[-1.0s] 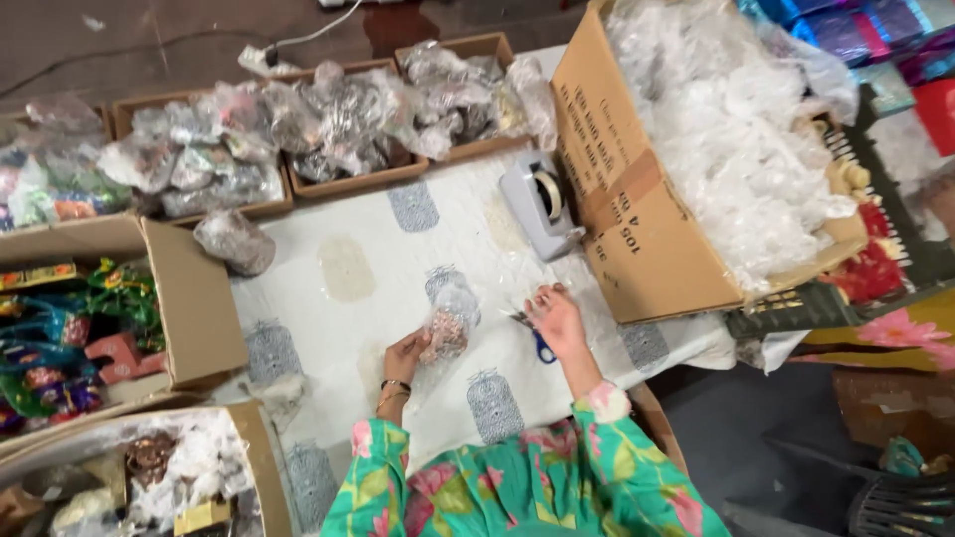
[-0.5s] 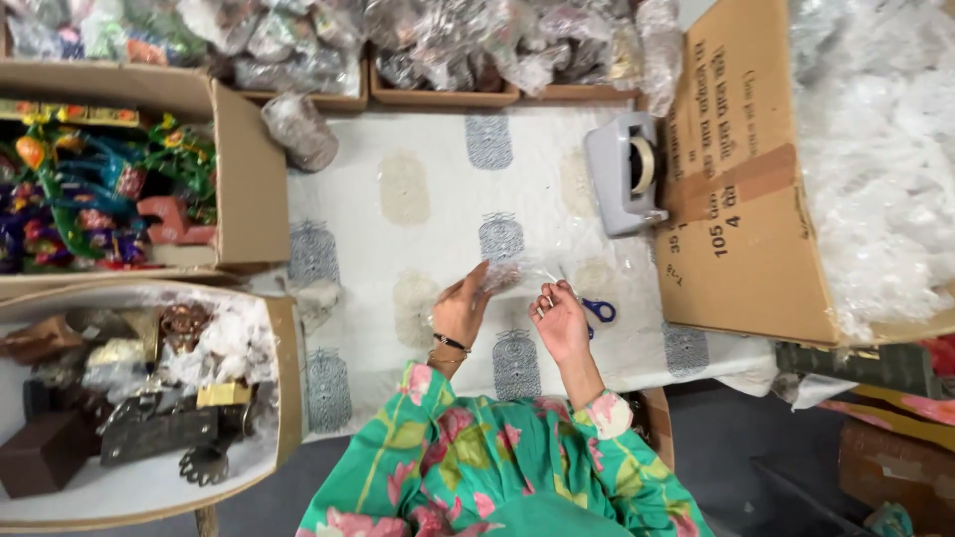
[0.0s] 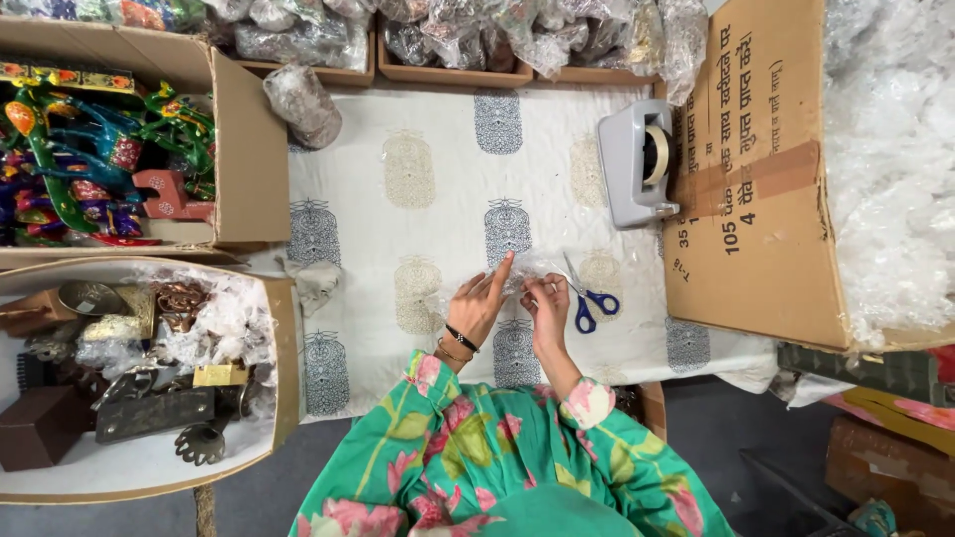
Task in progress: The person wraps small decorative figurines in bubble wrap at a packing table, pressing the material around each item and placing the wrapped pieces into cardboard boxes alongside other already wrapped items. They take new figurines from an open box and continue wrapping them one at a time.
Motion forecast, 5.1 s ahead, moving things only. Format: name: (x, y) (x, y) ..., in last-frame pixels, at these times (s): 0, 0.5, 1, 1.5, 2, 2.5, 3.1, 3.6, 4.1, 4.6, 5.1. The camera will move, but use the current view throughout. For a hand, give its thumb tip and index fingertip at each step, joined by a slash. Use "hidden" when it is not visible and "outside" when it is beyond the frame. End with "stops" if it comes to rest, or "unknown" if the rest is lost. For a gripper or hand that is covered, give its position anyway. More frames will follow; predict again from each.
left hand: (506, 296)/(506, 254) (505, 294)/(512, 257) (504, 287)/(506, 261) (503, 287)/(504, 264) (501, 283)/(503, 263) (502, 286)/(509, 273) (499, 287)/(506, 273) (502, 285)/(505, 270) (495, 283)/(497, 267) (497, 295)/(479, 267) (507, 311)/(491, 268)
right hand: (531, 282)/(544, 282) (521, 287)/(539, 286) (518, 278)/(534, 282) (515, 282)/(524, 280) (537, 282)/(548, 280) (518, 274)/(533, 275) (512, 276)/(529, 285) (518, 283)/(529, 278) (529, 287)/(541, 278) (533, 280)/(534, 277) (521, 294)/(526, 289)

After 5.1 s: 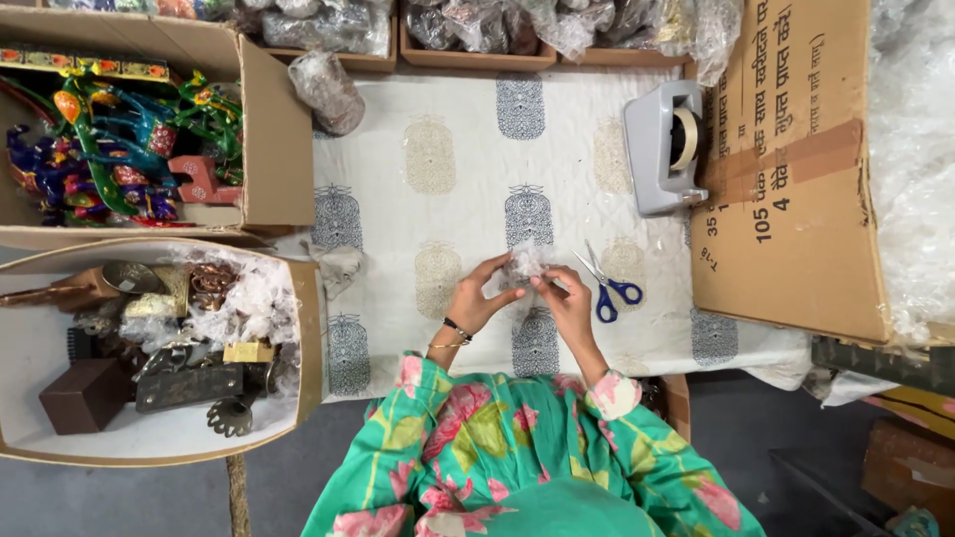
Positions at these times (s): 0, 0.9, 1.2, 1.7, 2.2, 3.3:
small pinkish figurine in clear bubble wrap: (525, 265) (524, 281) stops
left hand: (521, 296)/(506, 253) (513, 297)/(509, 283) (518, 297)/(519, 288) (513, 291)/(505, 267) (515, 289)/(505, 256) (526, 293)/(513, 264)

